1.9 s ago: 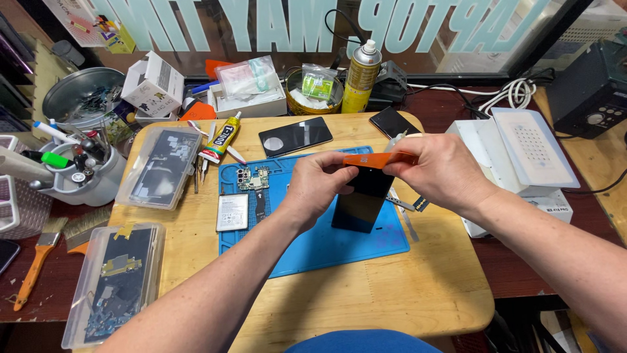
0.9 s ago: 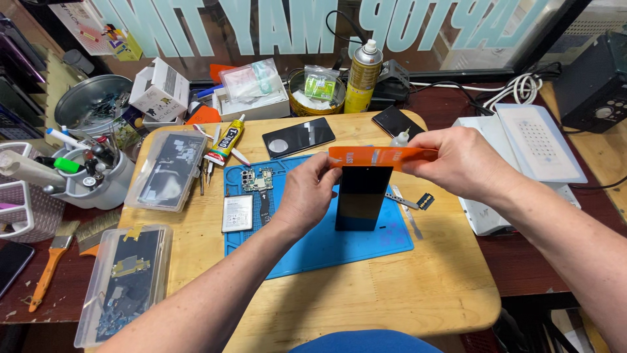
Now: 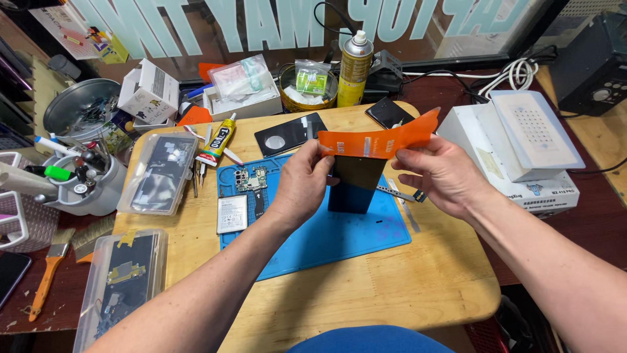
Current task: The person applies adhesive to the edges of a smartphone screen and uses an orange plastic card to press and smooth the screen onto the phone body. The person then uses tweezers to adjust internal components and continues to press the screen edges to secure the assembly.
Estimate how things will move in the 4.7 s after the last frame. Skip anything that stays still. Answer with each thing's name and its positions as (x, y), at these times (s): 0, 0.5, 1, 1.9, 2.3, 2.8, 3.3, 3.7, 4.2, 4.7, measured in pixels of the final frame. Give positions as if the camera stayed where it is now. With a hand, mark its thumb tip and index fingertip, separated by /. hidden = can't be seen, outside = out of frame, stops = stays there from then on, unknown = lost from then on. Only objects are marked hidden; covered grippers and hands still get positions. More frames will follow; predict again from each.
black smartphone screen and frame: (355, 183) (352, 184) (353, 183) (353, 182) (353, 188) (352, 185) (349, 189) (398, 186) (409, 196) (353, 190)
orange plastic card: (380, 141) (379, 140) (379, 147) (381, 143) (384, 153) (381, 149) (378, 153) (448, 171) (455, 187) (385, 153)
left hand: (331, 155)/(334, 158) (327, 157)/(332, 157) (329, 156)/(330, 160) (327, 160)/(334, 159) (329, 166)/(333, 166) (328, 167)/(332, 166) (326, 172)/(329, 172) (373, 208)/(357, 168) (394, 214)/(387, 179) (328, 166)/(327, 172)
right hand: (403, 152)/(400, 144) (393, 157)/(389, 147) (385, 163)/(383, 157) (386, 160)/(382, 157) (387, 166)/(383, 159) (385, 168)/(383, 160) (383, 171)/(379, 166) (422, 178)/(415, 172) (439, 186)/(430, 179) (387, 169)/(385, 160)

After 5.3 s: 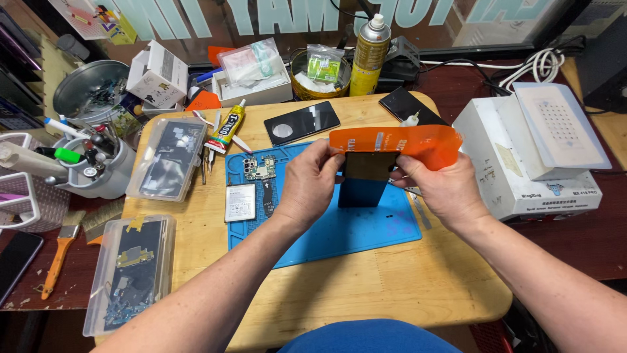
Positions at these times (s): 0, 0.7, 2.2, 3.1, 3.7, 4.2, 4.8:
black smartphone screen and frame: (365, 178) (364, 180) (395, 161) (399, 167) (407, 173) (383, 170) (357, 177)
orange plastic card: (400, 140) (396, 141) (446, 133) (429, 144) (429, 177) (418, 149) (401, 164)
left hand: (342, 155)/(342, 161) (340, 157)/(341, 162) (388, 177)/(375, 169) (386, 200)/(380, 160) (393, 190)/(389, 200) (370, 201)/(365, 188) (335, 194)/(343, 179)
right hand: (402, 158)/(399, 153) (402, 159)/(398, 155) (427, 155)/(417, 152) (444, 166)/(442, 143) (437, 157)/(435, 151) (443, 159)/(441, 137) (437, 199)/(439, 187)

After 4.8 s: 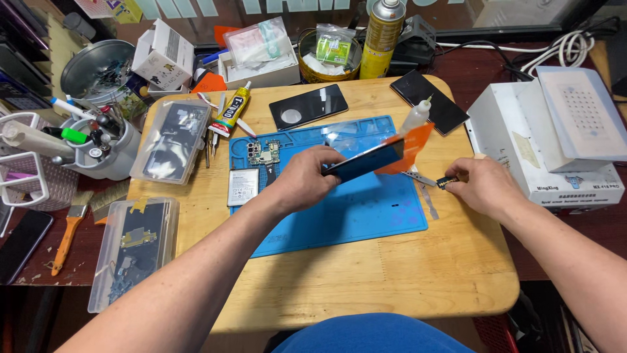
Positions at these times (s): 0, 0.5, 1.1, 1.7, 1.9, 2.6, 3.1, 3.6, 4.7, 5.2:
black smartphone screen and frame: (362, 163) (366, 170) (366, 175) (361, 173) (362, 174) (363, 172) (365, 167) (367, 165) (365, 169) (367, 164)
orange plastic card: (409, 149) (407, 165) (399, 196) (395, 200) (396, 199) (396, 191) (401, 176) (405, 175) (398, 187) (403, 174)
black razor blade: (446, 181) (453, 181) (383, 161) (368, 161) (366, 161) (368, 159) (368, 147) stops
small clear squeeze bottle: (415, 118) (415, 118) (415, 118) (415, 118) (415, 118) (415, 118) (411, 117) (441, 102) (414, 157) (472, 132)
left hand: (339, 179)/(348, 164) (348, 186)/(355, 178) (337, 180)/(349, 165) (332, 181)/(356, 159) (333, 179)/(354, 162) (332, 182)/(352, 165) (329, 178)/(344, 164) (332, 176)/(348, 157) (330, 175)/(346, 156) (333, 173)/(347, 150)
right hand: (447, 187)/(449, 174) (452, 187)/(463, 181) (391, 162)/(392, 156) (376, 166)/(376, 160) (375, 164)/(378, 158) (371, 163)/(371, 156) (415, 127)/(431, 96) (430, 113)/(433, 88) (402, 168)/(414, 151) (468, 134)/(478, 116)

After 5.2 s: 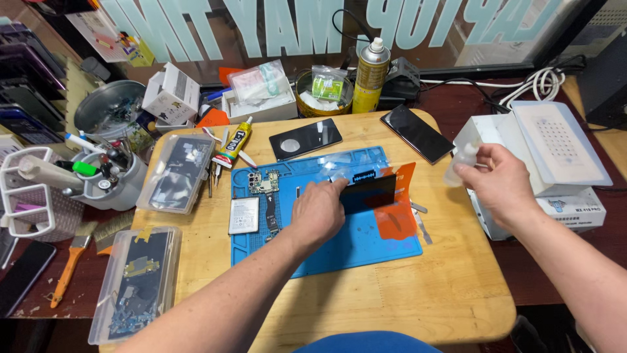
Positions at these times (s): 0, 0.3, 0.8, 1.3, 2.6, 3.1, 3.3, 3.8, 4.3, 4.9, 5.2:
black smartphone screen and frame: (364, 195) (367, 195) (369, 197) (354, 203) (352, 208) (351, 208) (349, 209) (348, 208) (359, 198) (355, 203) (352, 205)
orange plastic card: (399, 204) (400, 203) (402, 206) (392, 222) (393, 226) (394, 231) (393, 232) (396, 229) (399, 207) (393, 223) (393, 225)
black razor blade: (363, 176) (368, 181) (369, 184) (359, 190) (350, 197) (346, 197) (339, 197) (340, 191) (341, 184) stops
small clear squeeze bottle: (460, 165) (436, 170) (439, 175) (439, 175) (439, 175) (439, 175) (439, 175) (439, 175) (437, 175) (384, 183) (373, 189)
left hand: (332, 204)/(345, 181) (334, 211)/(347, 187) (332, 217)/(348, 191) (331, 217)/(346, 197) (338, 207)/(337, 199) (340, 207)/(339, 202) (339, 208)/(338, 202) (337, 200)/(335, 195) (335, 194)/(334, 189) (331, 193)/(331, 194) (331, 194)/(332, 194)
right hand: (457, 166)/(465, 150) (431, 172)/(447, 157) (459, 160)/(463, 145) (367, 193)/(367, 185) (358, 198)/(359, 192) (350, 203)/(353, 196) (347, 200)/(348, 194) (339, 205)/(332, 176) (430, 188)/(446, 166) (382, 195)/(381, 171) (373, 200)/(371, 179)

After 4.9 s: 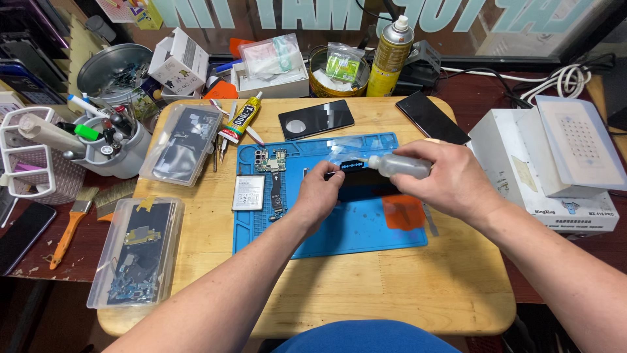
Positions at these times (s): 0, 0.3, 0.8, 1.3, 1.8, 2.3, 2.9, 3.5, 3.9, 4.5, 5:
black smartphone screen and frame: (365, 186) (363, 188) (367, 185) (370, 182) (371, 188) (359, 189) (356, 189) (361, 189) (361, 188) (364, 173) (396, 165)
orange plastic card: (404, 209) (403, 211) (402, 206) (411, 192) (405, 213) (403, 216) (401, 221) (402, 218) (403, 218) (407, 177) (411, 140)
black razor blade: (352, 165) (351, 165) (351, 164) (354, 165) (354, 172) (347, 176) (350, 175) (351, 177) (353, 174) (459, 200) (452, 207)
small clear squeeze bottle: (402, 167) (389, 172) (404, 170) (467, 165) (460, 168) (451, 171) stops
left hand: (342, 175)/(341, 176) (342, 175)/(342, 176) (342, 174)/(342, 175) (344, 174)/(343, 176) (346, 179)/(344, 181) (347, 180)/(346, 182) (348, 181)/(347, 181) (349, 182)/(348, 182) (350, 182)/(348, 182) (336, 172)/(338, 174) (372, 193)/(366, 182)
right hand: (398, 179)/(399, 154) (388, 183)/(387, 163) (403, 179)/(408, 165) (459, 172)/(474, 160) (400, 170)/(399, 150) (359, 175)/(364, 172) (370, 176)/(368, 174) (363, 179)/(368, 173) (361, 175)/(368, 171) (458, 207)/(466, 193) (453, 157)/(423, 165)

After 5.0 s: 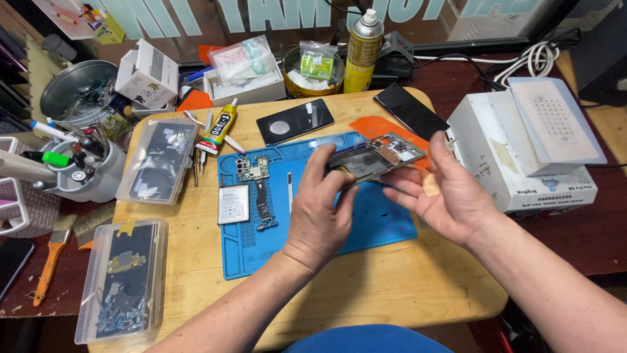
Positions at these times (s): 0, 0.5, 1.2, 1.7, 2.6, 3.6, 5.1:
black smartphone screen and frame: (377, 159) (372, 173) (378, 156) (367, 157) (372, 184) (375, 177) (376, 175)
orange plastic card: (390, 131) (371, 103) (357, 89) (357, 109) (346, 148) (338, 141) (343, 134)
black razor blade: (438, 195) (427, 206) stops
left hand: (356, 189)/(349, 178) (364, 159)/(366, 159) (369, 150)/(372, 141) (352, 155)/(358, 148) (355, 182)/(364, 163) (374, 192)/(370, 166) (379, 187)/(372, 160)
right hand: (434, 145)/(406, 154) (404, 144)/(395, 137) (412, 134)/(409, 129) (404, 135)/(386, 134) (379, 163)/(377, 173) (379, 160)/(384, 166) (381, 160)/(383, 158)

